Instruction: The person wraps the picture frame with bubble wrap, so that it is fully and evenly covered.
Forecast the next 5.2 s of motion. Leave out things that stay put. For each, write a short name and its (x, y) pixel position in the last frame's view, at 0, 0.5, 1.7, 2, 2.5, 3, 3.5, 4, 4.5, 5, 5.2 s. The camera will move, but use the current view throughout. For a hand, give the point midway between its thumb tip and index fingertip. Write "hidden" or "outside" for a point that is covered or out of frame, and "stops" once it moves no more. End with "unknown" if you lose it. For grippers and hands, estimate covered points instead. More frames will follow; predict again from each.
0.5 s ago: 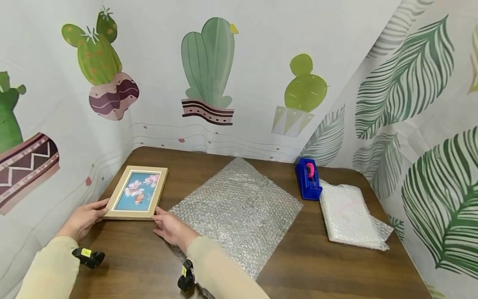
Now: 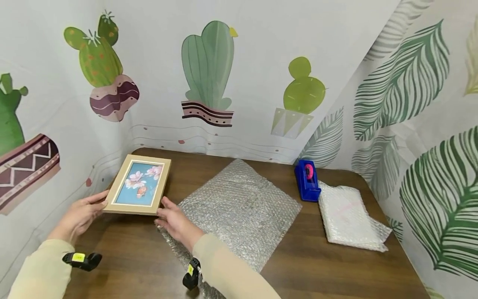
wooden picture frame with flower print: (139, 184) (164, 177) (225, 189) (230, 201) (233, 209) stops
clear bubble wrap sheet: (232, 221) (232, 221) (232, 221) (232, 221) (232, 221) (232, 221) (232, 221) (232, 221) (232, 221) (228, 230) (229, 232)
right hand: (160, 205) (186, 191) (248, 205) (252, 217) (255, 224) (256, 224) (255, 223) (244, 241) (242, 290) (241, 290) (240, 285)

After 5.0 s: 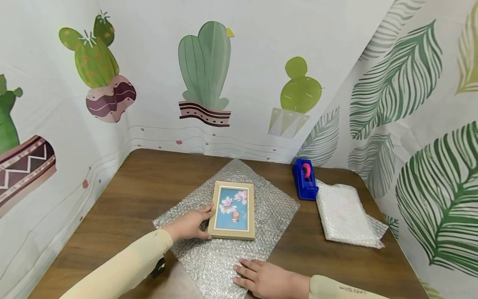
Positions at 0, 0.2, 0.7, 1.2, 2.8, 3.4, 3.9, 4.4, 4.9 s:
clear bubble wrap sheet: (228, 229) (229, 230) (230, 212) stops
left hand: (214, 225) (213, 227) (212, 222) (210, 213) (194, 221) (235, 230) stops
right hand: (240, 290) (240, 284) (242, 241) (239, 214) (237, 209) (238, 208) (240, 202) (254, 177) (254, 175)

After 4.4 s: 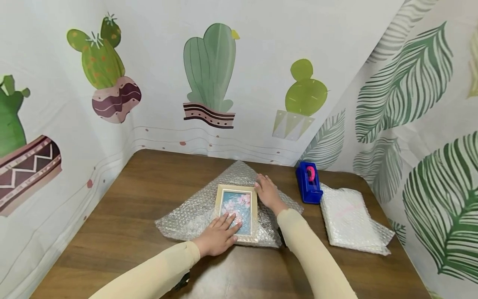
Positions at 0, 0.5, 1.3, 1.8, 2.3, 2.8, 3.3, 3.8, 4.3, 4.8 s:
right hand: (258, 180) (257, 177) (244, 171) (246, 179) (240, 198) (237, 209) (237, 211) (252, 192) (275, 196) (275, 189)

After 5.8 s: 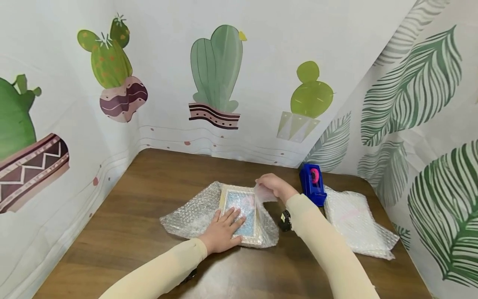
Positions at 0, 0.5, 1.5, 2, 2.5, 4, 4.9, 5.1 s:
left hand: (244, 228) (244, 229) (241, 225) (240, 224) (239, 228) (239, 231) (259, 248) (261, 247)
right hand: (256, 185) (246, 189) (246, 202) (259, 241) (250, 223) (242, 199) (239, 200) unknown

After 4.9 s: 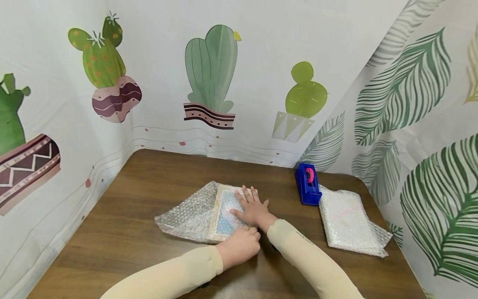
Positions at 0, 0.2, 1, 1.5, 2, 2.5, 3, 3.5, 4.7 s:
clear bubble wrap sheet: (221, 214) (222, 214) (221, 214) (221, 213) (221, 214) (221, 214) (221, 215) (224, 214) (235, 216)
left hand: (255, 248) (257, 246) (256, 243) (258, 244) (252, 247) (218, 250) (207, 239) (198, 215) (238, 229)

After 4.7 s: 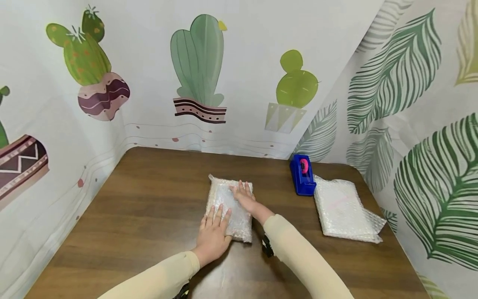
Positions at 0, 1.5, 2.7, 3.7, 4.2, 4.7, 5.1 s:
left hand: (233, 223) (217, 181) (214, 210) (226, 218) (236, 225) stops
right hand: (232, 187) (230, 193) (232, 190) (231, 191) (241, 188) (312, 177) (310, 180)

